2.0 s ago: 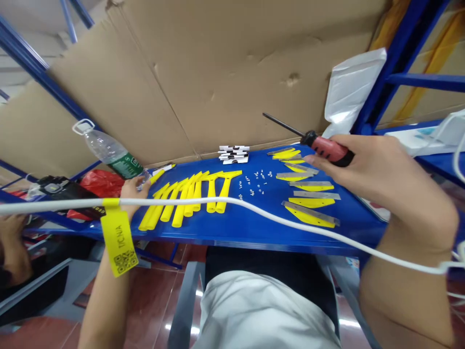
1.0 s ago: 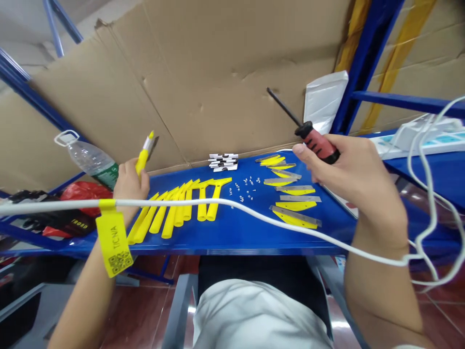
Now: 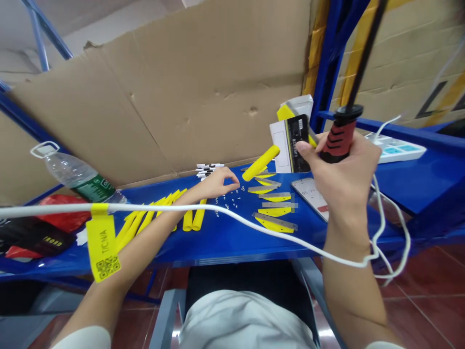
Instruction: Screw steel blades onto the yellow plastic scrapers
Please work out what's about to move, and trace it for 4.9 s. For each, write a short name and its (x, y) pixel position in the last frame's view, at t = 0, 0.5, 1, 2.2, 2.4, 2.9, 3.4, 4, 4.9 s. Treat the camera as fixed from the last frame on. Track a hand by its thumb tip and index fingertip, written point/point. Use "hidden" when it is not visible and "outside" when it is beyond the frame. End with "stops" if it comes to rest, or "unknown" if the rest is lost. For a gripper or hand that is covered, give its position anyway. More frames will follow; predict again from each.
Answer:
red and black screwdriver: (347, 116) (346, 117) (337, 119) (280, 143) (286, 138) (294, 134) (407, 105) (327, 118) (283, 137)
yellow plastic scraper handle: (272, 154) (273, 153) (270, 156) (245, 199) (249, 198) (247, 203) (279, 159) (265, 177) (234, 221)
black and white card sleeve: (291, 144) (292, 144) (287, 146) (256, 188) (259, 187) (262, 199) (232, 208) (212, 163) hidden
steel scraper blade: (292, 108) (294, 107) (287, 112) (239, 160) (239, 159) (254, 158) (307, 111) (279, 137) (237, 182)
yellow plastic clamp plate: hidden hidden hidden hidden hidden (256, 167) (304, 124) (276, 146) (237, 188)
left hand: (242, 185)/(239, 186) (240, 198)/(239, 199) (236, 197)/(235, 198) (254, 221)/(238, 197) (273, 222)/(227, 178) (263, 222)/(243, 182) (239, 227)/(211, 197) (220, 155)/(202, 155) (242, 200)/(239, 200)
right hand: (297, 145)/(315, 154) (301, 144)/(317, 152) (296, 146)/(313, 154) (258, 172)/(279, 174) (263, 165)/(281, 170) (263, 161)/(285, 166) (326, 127)/(339, 144) (295, 142)/(308, 153) (272, 147)/(283, 170)

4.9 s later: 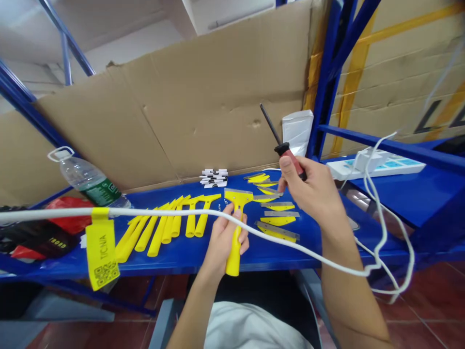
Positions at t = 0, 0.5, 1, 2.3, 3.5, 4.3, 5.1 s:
red and black screwdriver: (283, 150) (264, 193) (264, 200) (263, 195) stops
yellow plastic scraper handle: (236, 229) (220, 238) (221, 240) (225, 247) stops
steel scraper blade: (239, 191) (217, 203) (218, 205) (230, 211) stops
yellow plastic clamp plate: (239, 197) (217, 209) (219, 211) (230, 217) stops
left hand: (244, 209)/(241, 209) (224, 215)/(226, 213) (226, 216)/(226, 213) (236, 223)/(239, 217) (237, 221)/(240, 219) stops
right hand: (273, 159)/(284, 181) (254, 195)/(262, 190) (255, 201)/(267, 201) (259, 187)/(265, 181) (260, 184)/(269, 182) (263, 182)/(269, 180) (260, 186)/(266, 179)

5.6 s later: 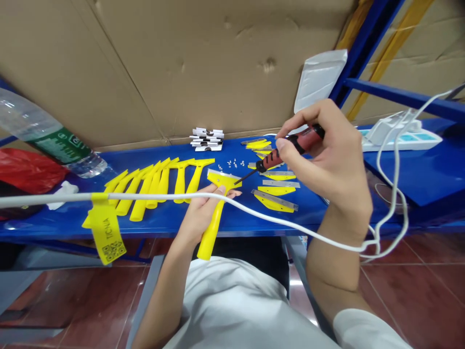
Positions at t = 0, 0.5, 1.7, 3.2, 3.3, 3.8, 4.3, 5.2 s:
red and black screwdriver: (276, 158) (296, 150) (281, 160) (267, 163) (266, 163) (263, 169) (251, 166) (226, 161)
yellow plastic scraper handle: (215, 213) (217, 208) (212, 215) (203, 227) (202, 227) (207, 229) (208, 233) (204, 240)
steel scraper blade: (225, 174) (233, 173) (231, 179) (231, 189) (230, 189) (232, 193) (224, 193) (225, 199)
yellow plastic clamp plate: (224, 180) (232, 179) (229, 186) (229, 195) (228, 195) (231, 199) (223, 199) (224, 207)
left hand: (229, 185)/(233, 189) (230, 182)/(237, 184) (234, 198)/(235, 191) (228, 201)/(230, 194) (228, 200)/(230, 195) (227, 202)/(232, 198) (232, 216)/(232, 197) (230, 220)/(229, 208)
right hand: (276, 141)/(287, 135) (301, 131)/(312, 127) (276, 153)/(280, 141) (261, 162)/(273, 147) (261, 160)/(273, 148) (262, 162)/(269, 155) unknown

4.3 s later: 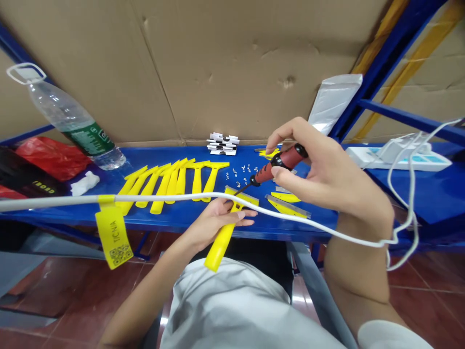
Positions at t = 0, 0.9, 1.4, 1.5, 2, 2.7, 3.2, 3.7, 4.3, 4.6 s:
red and black screwdriver: (277, 170) (257, 164) (258, 165) (260, 165) (260, 162) (264, 166) (268, 169) (306, 159) stops
yellow plastic scraper handle: (226, 230) (223, 236) (223, 236) (223, 235) (223, 234) (225, 233) (225, 236) (213, 222) (223, 210) (218, 205)
steel scraper blade: (243, 194) (244, 199) (244, 198) (245, 197) (246, 196) (248, 198) (249, 200) (236, 188) (238, 193) (234, 187)
yellow plastic clamp plate: (241, 200) (243, 206) (243, 205) (243, 204) (245, 202) (246, 204) (247, 206) (235, 195) (235, 198) (230, 191)
left hand: (250, 215)/(249, 199) (250, 219)/(247, 208) (250, 217)/(245, 208) (250, 217)/(245, 209) (248, 213)/(247, 203) (247, 212)/(246, 207) (251, 213)/(247, 208) (229, 196)/(232, 195) (232, 208)/(244, 201) (227, 202)/(233, 193)

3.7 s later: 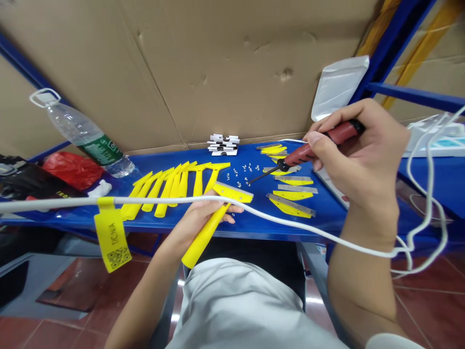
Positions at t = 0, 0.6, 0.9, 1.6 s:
red and black screwdriver: (302, 155) (300, 156) (300, 153) (349, 126)
yellow plastic scraper handle: (213, 223) (223, 210) (218, 206) (250, 243)
steel scraper blade: (235, 188) (237, 193) (233, 187) (281, 216)
yellow plastic clamp plate: (233, 195) (235, 199) (229, 192) (279, 222)
left hand: (227, 197)/(232, 196) (231, 209)/(244, 201) (226, 203)/(233, 193) (272, 220)/(287, 230)
right hand: (306, 137)/(321, 133) (304, 137)/(317, 137) (306, 134)/(320, 134) (387, 98)/(398, 107)

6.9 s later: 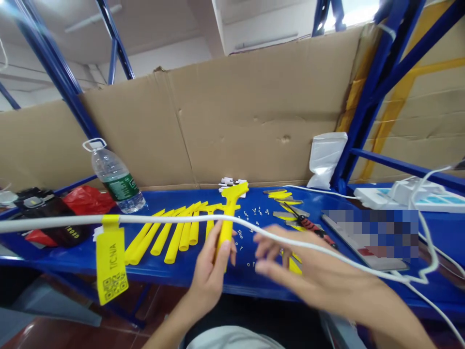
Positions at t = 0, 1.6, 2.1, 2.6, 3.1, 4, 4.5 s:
yellow plastic scraper handle: (228, 215) (287, 222) (284, 220) (320, 211) (323, 210) (310, 231) (305, 226)
steel scraper blade: hidden hidden hidden hidden (324, 299) (243, 225) (267, 185)
yellow plastic clamp plate: (295, 265) (295, 265) (295, 265) (295, 265) (298, 266) (235, 249) (249, 193)
right hand: (262, 267)/(257, 251) (298, 195)/(300, 196) (299, 194)/(298, 182) (336, 171)/(339, 175) (335, 172)/(336, 176) (285, 195)/(298, 193) (281, 199)/(299, 184)

